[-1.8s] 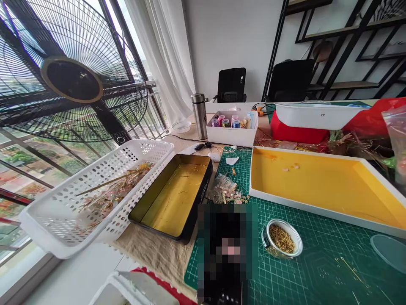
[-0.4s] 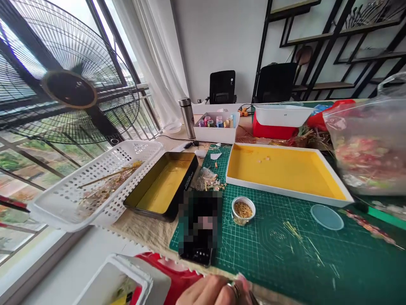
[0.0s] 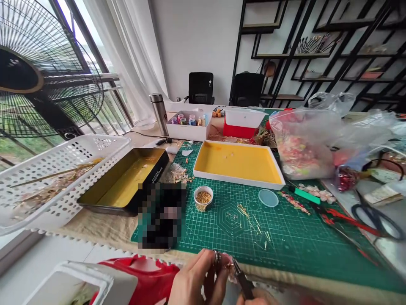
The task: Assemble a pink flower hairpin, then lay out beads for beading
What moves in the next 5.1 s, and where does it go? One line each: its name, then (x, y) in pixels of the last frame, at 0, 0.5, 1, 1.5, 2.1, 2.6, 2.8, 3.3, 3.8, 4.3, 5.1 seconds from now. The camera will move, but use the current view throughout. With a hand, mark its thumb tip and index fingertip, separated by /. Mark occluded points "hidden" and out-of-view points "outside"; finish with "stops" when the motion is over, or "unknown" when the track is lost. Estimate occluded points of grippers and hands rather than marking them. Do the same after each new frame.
pink flower hairpin: hidden (246, 264) (241, 245) (231, 257) (235, 266) (239, 257) (239, 257) (238, 259) (237, 260) (237, 261) (239, 274)
dark-handled pliers: hidden hidden (261, 278) (234, 288) (245, 297) (244, 291) (244, 292) (246, 295) (246, 295) (245, 295) hidden

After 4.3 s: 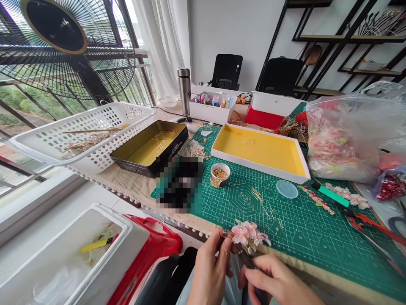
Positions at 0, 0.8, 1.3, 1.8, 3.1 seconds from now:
pink flower hairpin: (247, 236) (248, 246) (252, 250) (249, 248) (252, 237)
dark-handled pliers: (250, 266) hidden hidden (251, 272) (262, 261)
left hand: (230, 234)/(233, 247) (231, 236)/(233, 255) (239, 247)/(236, 260) (237, 247)/(236, 260) (241, 240)/(242, 251)

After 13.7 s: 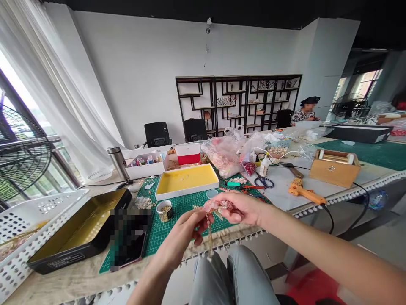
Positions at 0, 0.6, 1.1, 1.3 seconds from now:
pink flower hairpin: (217, 206) (224, 211) (222, 215) (221, 217)
left hand: (208, 207)/(212, 222) (216, 208)/(217, 223) (221, 211)/(223, 225) (220, 213)/(220, 224)

